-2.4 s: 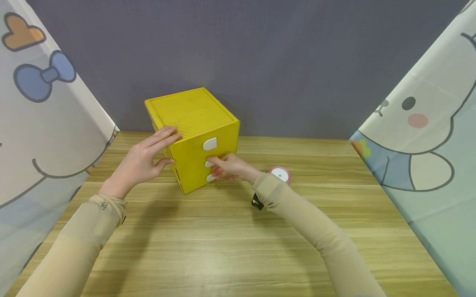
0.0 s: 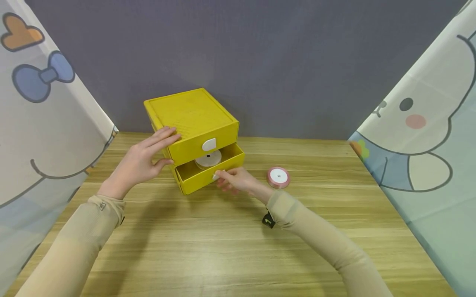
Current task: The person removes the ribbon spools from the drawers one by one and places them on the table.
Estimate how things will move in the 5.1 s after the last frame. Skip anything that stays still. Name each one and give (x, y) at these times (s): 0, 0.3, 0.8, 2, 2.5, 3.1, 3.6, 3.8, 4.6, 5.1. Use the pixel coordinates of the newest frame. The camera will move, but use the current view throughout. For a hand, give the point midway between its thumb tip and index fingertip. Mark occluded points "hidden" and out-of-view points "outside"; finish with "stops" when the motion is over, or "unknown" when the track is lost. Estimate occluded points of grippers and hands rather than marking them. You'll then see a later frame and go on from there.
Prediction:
yellow plastic drawer with white handle: (214, 173) (216, 175) (217, 178) (222, 185) (225, 188) (226, 191) (227, 193) stops
right hand: (214, 179) (216, 181) (218, 183) (223, 192) (226, 195) (228, 199) (229, 201) stops

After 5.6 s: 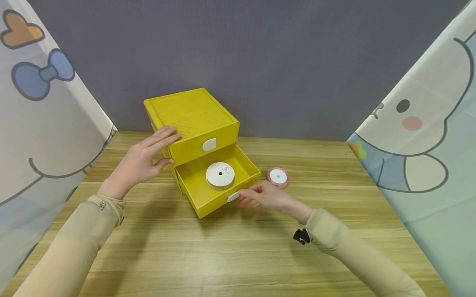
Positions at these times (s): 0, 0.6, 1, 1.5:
right hand: (239, 200) (240, 188) (234, 173) (219, 167)

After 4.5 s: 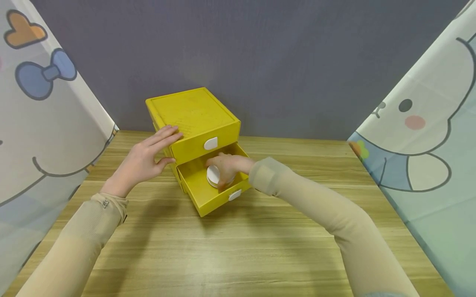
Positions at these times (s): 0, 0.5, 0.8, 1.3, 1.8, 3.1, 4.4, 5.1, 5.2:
white ribbon spool: (221, 174) (221, 171) (228, 166) (246, 156) (270, 158) (289, 189) (283, 200) stops
right hand: (208, 180) (211, 176) (217, 168) (237, 155) (262, 156) (283, 191) (276, 203) stops

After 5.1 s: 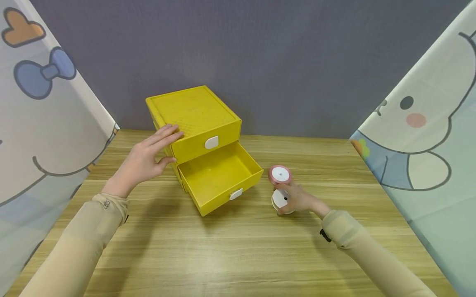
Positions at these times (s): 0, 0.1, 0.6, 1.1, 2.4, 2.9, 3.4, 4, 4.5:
right hand: (278, 205) (278, 205) (277, 204) (276, 197) (244, 202) (240, 205) (236, 203) (233, 201) (229, 199)

